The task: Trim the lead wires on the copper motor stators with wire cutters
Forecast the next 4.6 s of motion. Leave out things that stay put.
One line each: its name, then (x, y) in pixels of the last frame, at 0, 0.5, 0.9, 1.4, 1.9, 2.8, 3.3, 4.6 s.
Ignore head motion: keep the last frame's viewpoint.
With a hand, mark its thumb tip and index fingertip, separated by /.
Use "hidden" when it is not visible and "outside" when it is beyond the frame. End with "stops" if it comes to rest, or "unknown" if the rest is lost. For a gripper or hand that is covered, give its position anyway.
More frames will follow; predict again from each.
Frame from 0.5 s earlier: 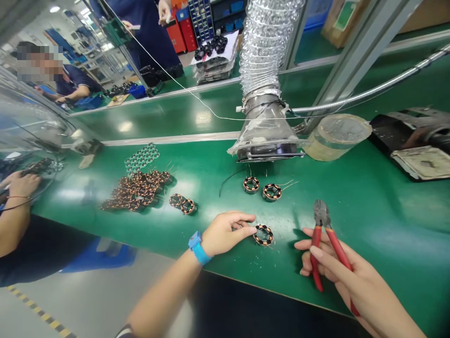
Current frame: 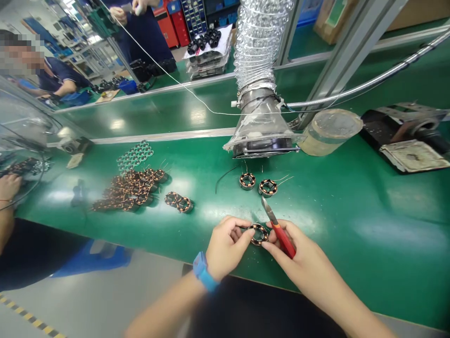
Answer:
red-handled wire cutters: (277, 228) (286, 221) (295, 214) (326, 266) (323, 271) (321, 267) (327, 269) (306, 260)
copper motor stator: (258, 235) (258, 238) (258, 245) (259, 244) (262, 247) (260, 248) (259, 245) (258, 245)
left hand: (252, 230)/(253, 226) (255, 213)/(256, 217) (270, 221)/(267, 223) (284, 253)/(273, 214) (289, 239)/(291, 233) (288, 240)/(291, 232) (277, 239)/(272, 212) (268, 230)/(271, 222)

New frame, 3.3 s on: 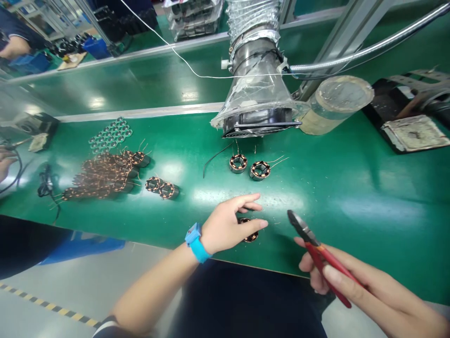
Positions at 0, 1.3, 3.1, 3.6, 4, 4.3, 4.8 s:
red-handled wire cutters: (315, 250) (296, 243) (279, 242) (310, 228) (339, 215) (343, 216) (286, 208)
copper motor stator: (247, 230) (247, 230) (248, 230) (225, 221) (174, 189) (154, 176) (154, 176)
copper motor stator: (238, 163) (238, 163) (238, 163) (238, 163) (238, 163) (239, 162) (235, 220)
left hand: (267, 223)/(263, 195) (259, 215)/(262, 205) (249, 217)/(254, 213) (230, 227)/(224, 192) (182, 174)/(165, 158) (241, 178)/(240, 167) (236, 231)/(236, 227)
right hand: (321, 262)/(304, 260) (292, 247)/(289, 269) (272, 250)/(261, 236) unknown

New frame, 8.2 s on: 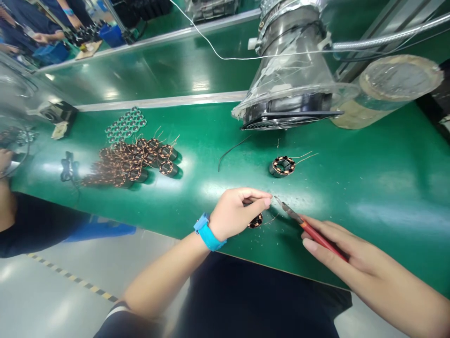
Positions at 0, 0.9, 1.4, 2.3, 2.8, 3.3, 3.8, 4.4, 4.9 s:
red-handled wire cutters: (305, 226) (305, 228) (304, 227) (347, 217) (374, 224) (351, 226) (315, 233) (308, 228) (325, 225)
copper motor stator: (254, 217) (253, 217) (254, 218) (250, 217) (173, 180) stops
copper motor stator: (283, 166) (283, 166) (283, 166) (283, 166) (282, 166) (249, 214) (254, 217) stops
left hand: (272, 201)/(274, 200) (271, 199)/(274, 201) (271, 200)/(274, 204) (261, 225)/(250, 185) (290, 172)/(271, 160) (268, 225)/(256, 203) (278, 206)/(279, 202) stops
right hand: (300, 239)/(287, 219) (304, 242)/(290, 215) (300, 237)/(284, 219) (343, 219)/(323, 202) (381, 232)/(341, 199) (354, 235)/(318, 215) (313, 249)/(301, 217) (308, 244)/(303, 209) (316, 236)/(305, 204)

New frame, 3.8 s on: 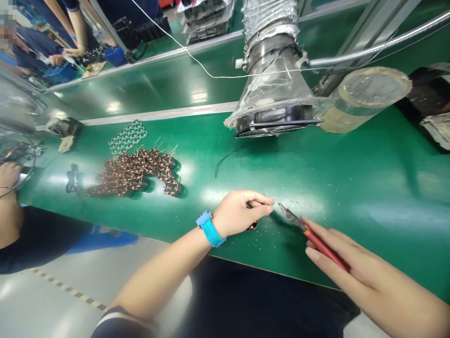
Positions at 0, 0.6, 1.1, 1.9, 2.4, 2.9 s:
red-handled wire cutters: (310, 235) (302, 230) (317, 226) (299, 228) (308, 220) (279, 219)
left hand: (272, 209)/(274, 206) (270, 206)/(273, 205) (271, 207)/(273, 204) (270, 207)/(276, 206) (268, 208)/(264, 191) (249, 202)/(256, 194)
right hand: (309, 250)/(297, 220) (303, 245)/(297, 212) (309, 237)/(298, 207) (305, 243)/(292, 210) (301, 234)/(294, 206) (280, 230)/(278, 200)

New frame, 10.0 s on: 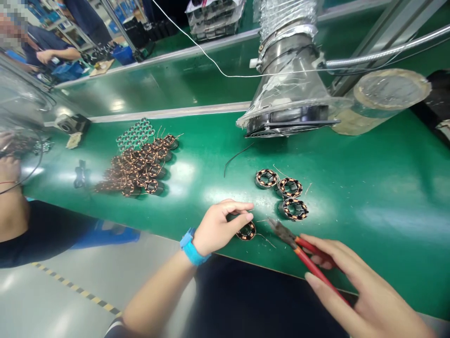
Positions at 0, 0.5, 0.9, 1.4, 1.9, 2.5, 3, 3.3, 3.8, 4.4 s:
red-handled wire cutters: (301, 248) (278, 235) (281, 236) (283, 240) (314, 254) (296, 262) (294, 256) (294, 256) (295, 256) (381, 242)
copper motor stator: (245, 229) (244, 230) (244, 229) (245, 230) (241, 227) (245, 226) (246, 225) (246, 225) (245, 225) (192, 190)
left hand: (252, 215)/(256, 207) (250, 211)/(256, 212) (251, 212)/(253, 213) (252, 212)/(252, 213) (256, 225)/(258, 210) (266, 222)/(270, 226) (266, 221)/(264, 233) (267, 220)/(264, 233) (267, 220)/(264, 233) (209, 181)/(201, 172)
right hand: (307, 267)/(299, 239) (284, 252)/(284, 226) (288, 247)/(278, 249) (291, 243)/(284, 264) (328, 258)/(294, 251) (307, 274)/(288, 264) (301, 268)/(286, 274) (300, 263)/(285, 273) (303, 268)/(287, 256) (378, 238)/(352, 232)

